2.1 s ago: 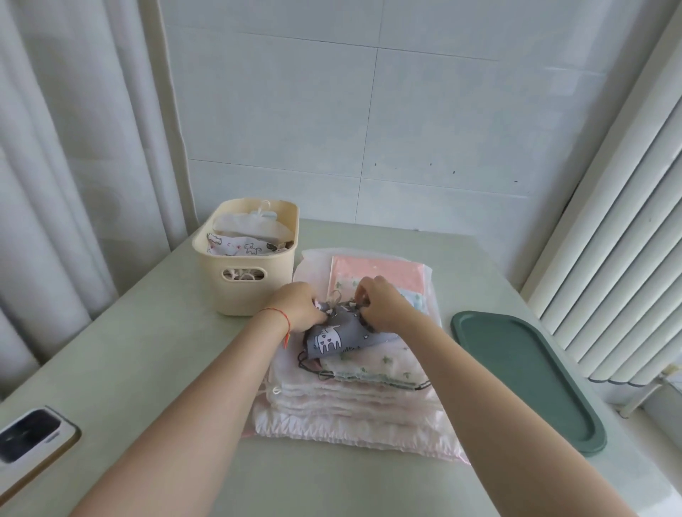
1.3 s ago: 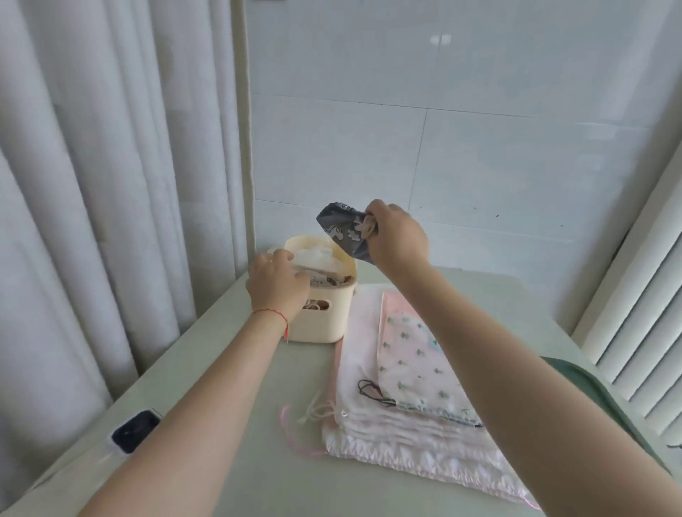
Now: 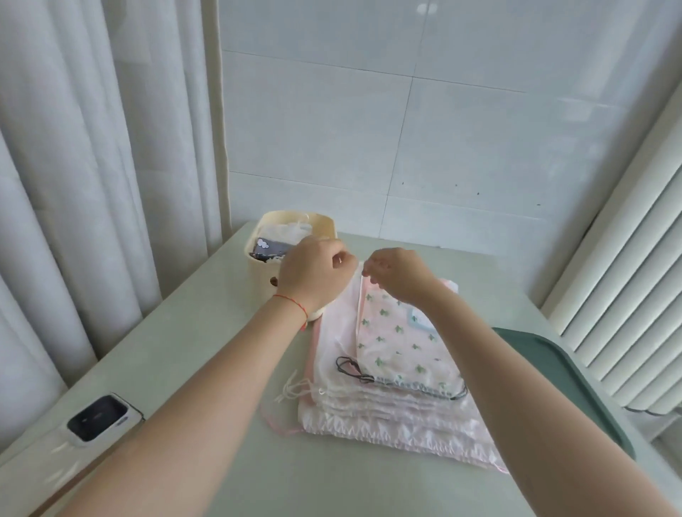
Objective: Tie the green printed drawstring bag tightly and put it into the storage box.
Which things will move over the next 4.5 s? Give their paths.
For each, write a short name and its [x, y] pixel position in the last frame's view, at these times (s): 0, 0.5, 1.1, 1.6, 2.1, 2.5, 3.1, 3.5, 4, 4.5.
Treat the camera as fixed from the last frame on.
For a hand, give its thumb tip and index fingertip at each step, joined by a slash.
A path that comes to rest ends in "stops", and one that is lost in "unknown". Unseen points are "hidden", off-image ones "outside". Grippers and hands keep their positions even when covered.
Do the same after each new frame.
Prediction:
green printed drawstring bag: [403, 343] [403, 343] [421, 330] [416, 324] [423, 331] [432, 340] [422, 339] [422, 346] [426, 346] [420, 325]
left hand: [345, 255]/[338, 270] [404, 334]/[393, 345] [373, 338]/[376, 329] [353, 324]/[364, 322] [351, 328]/[334, 343] [367, 323]/[379, 327] [355, 313]/[363, 336] [389, 278]/[405, 312] [423, 268]/[420, 289] [387, 302]/[396, 310]
right hand: [370, 264]/[370, 278] [420, 371]/[421, 368] [428, 371]/[440, 347] [446, 347]/[445, 341] [477, 354]/[489, 372] [494, 320]/[503, 341] [490, 329]/[473, 337] [445, 325]/[429, 309] [409, 318]/[413, 333] [436, 298]/[441, 293]

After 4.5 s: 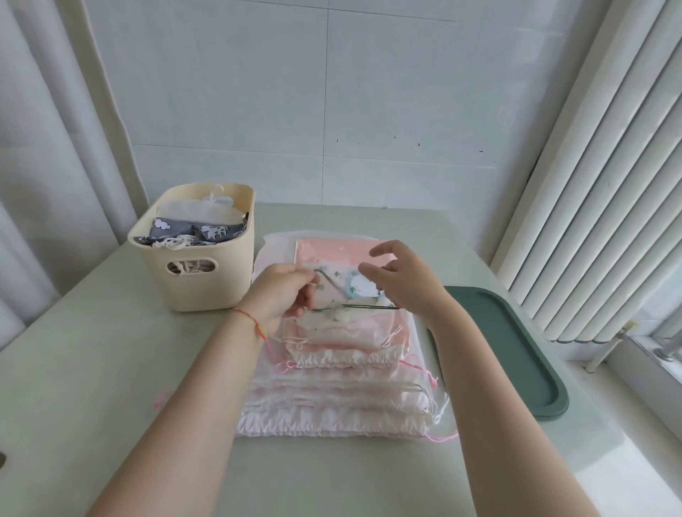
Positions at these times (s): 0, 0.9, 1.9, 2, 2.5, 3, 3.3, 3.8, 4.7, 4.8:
green printed drawstring bag: [343, 297] [355, 310] [332, 307] [331, 308] [336, 307] [343, 314] [343, 315] [343, 313] [343, 302] [341, 302]
left hand: [310, 275]/[319, 283] [354, 287]/[355, 302] [329, 270]/[335, 275] [331, 277]/[334, 273] [334, 288]/[338, 273] [333, 282]/[343, 274] [336, 283]/[343, 274] [336, 277]/[339, 274] [320, 261]/[328, 279] [315, 258]/[322, 274]
right hand: [361, 264]/[368, 258] [349, 255]/[351, 278] [336, 290]/[340, 298] [336, 292]/[338, 304] [342, 287]/[339, 269] [346, 289]/[340, 259] [340, 287]/[340, 260] [341, 290]/[340, 267] [360, 270]/[356, 275] [359, 274]/[353, 278]

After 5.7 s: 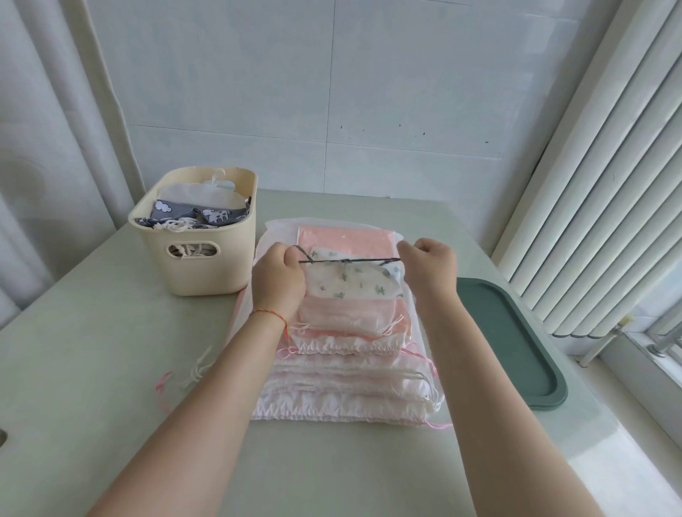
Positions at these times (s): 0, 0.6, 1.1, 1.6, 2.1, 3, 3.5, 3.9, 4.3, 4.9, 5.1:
green printed drawstring bag: [352, 278] [346, 296] [343, 284] [343, 288] [343, 293] [343, 292] [338, 292] stops
left hand: [289, 251]/[300, 266] [327, 281]/[341, 287] [330, 291]/[335, 287] [349, 272]/[347, 288] [344, 266]/[360, 263] [332, 267]/[335, 280] [338, 263]/[341, 269] [336, 261]/[327, 260] [338, 270]/[337, 266] [335, 274]/[337, 266] [337, 277]/[338, 269]
right hand: [403, 252]/[422, 259] [343, 319]/[342, 295] [356, 286]/[365, 286] [353, 281]/[361, 283] [353, 282]/[353, 286] [345, 271]/[340, 269] [342, 279]/[353, 262] [335, 282]/[348, 267] [349, 274]/[347, 268] [341, 274]/[345, 266] [346, 269]/[344, 265]

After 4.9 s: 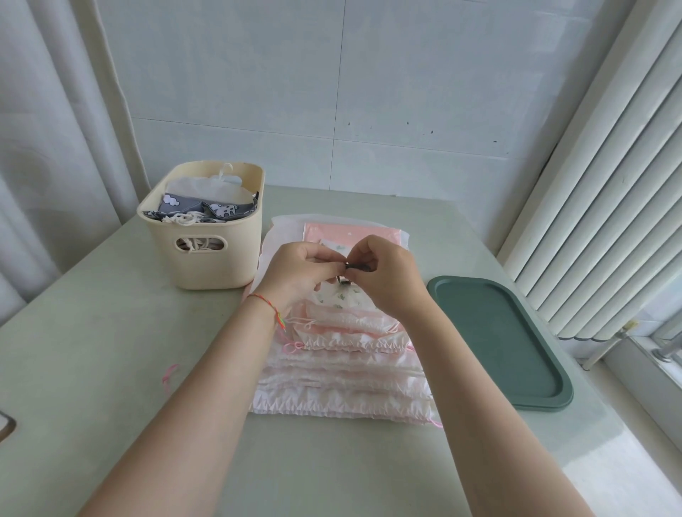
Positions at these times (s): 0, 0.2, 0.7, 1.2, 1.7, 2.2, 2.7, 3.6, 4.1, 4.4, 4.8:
green printed drawstring bag: [344, 293] [344, 293] [347, 291] [361, 290] [365, 285] [363, 283] [352, 285] [353, 306] [361, 226] [258, 175] [195, 188]
left hand: [342, 270]/[344, 263] [343, 274]/[344, 265] [340, 271]/[342, 268] [352, 275]/[348, 271] [344, 294]/[340, 299] [329, 265]/[325, 279] [336, 252]/[332, 262] [317, 286]/[306, 290] [290, 208]/[296, 186] [164, 197]/[156, 186] [182, 191]/[189, 188]
right hand: [348, 271]/[352, 263] [352, 266]/[350, 262] [366, 266]/[354, 267] [360, 273]/[353, 279] [392, 255]/[385, 258] [373, 254]/[383, 244] [370, 280]/[385, 294] [338, 304]/[356, 301] [356, 223]/[381, 217] [263, 174]/[259, 163] [201, 210]/[199, 195]

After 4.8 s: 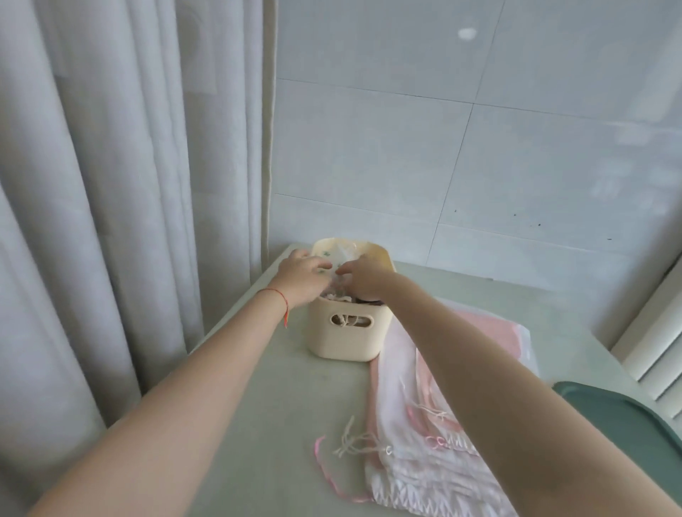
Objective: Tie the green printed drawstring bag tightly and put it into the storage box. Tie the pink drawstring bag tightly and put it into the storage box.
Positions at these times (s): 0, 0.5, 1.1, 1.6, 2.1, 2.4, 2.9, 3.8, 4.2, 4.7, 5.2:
green printed drawstring bag: [338, 265] [339, 281] [334, 272] stops
small translucent pink drawstring bag: [442, 392] [442, 392] [442, 392] [472, 375] [469, 355] [460, 354] [461, 358] [470, 370] [465, 373] [464, 388] [466, 369]
left hand: [340, 272]/[337, 266] [320, 290]/[320, 279] [439, 306]/[439, 318] [455, 411]/[456, 406] [452, 349]/[448, 361] [434, 345]/[438, 357] [419, 349]/[419, 353] [469, 348]/[476, 365] [461, 328]/[461, 350] [473, 339]/[471, 347] [455, 354]/[461, 361]
right hand: [341, 285]/[336, 270] [335, 295]/[335, 298] [467, 349]/[468, 354] [514, 393]/[510, 393] [511, 357]/[507, 371] [500, 377]/[495, 362] [516, 372]/[519, 378] [508, 336]/[501, 355] [489, 354]/[484, 357] [472, 374]/[475, 382] [486, 377]/[494, 350]

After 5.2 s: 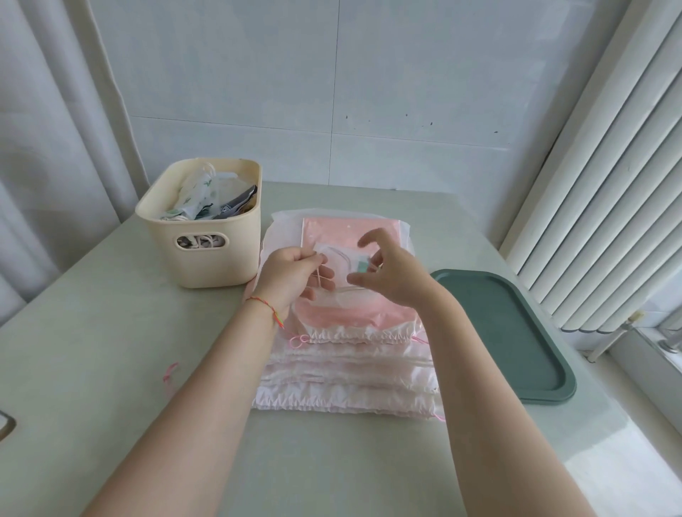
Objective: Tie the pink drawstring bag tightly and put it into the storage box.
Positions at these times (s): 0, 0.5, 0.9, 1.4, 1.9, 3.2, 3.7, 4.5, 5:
small translucent pink drawstring bag: [343, 274] [347, 278] [355, 281] [347, 280] [344, 280] [348, 289] [357, 277] [343, 264] [339, 249]
left hand: [320, 260]/[326, 265] [340, 271]/[342, 278] [350, 274]/[353, 293] [338, 268]/[341, 276] [338, 276]/[339, 265] [337, 264]/[333, 262] [331, 258]/[328, 267] [314, 229]/[321, 255] [351, 266]/[336, 287]
right hand: [349, 275]/[359, 249] [356, 252]/[368, 276] [352, 237]/[340, 230] [353, 263]/[351, 268] [353, 265]/[350, 273] [340, 278]/[340, 254] [391, 247]/[373, 257] [347, 284]/[355, 279] [346, 263]/[351, 263]

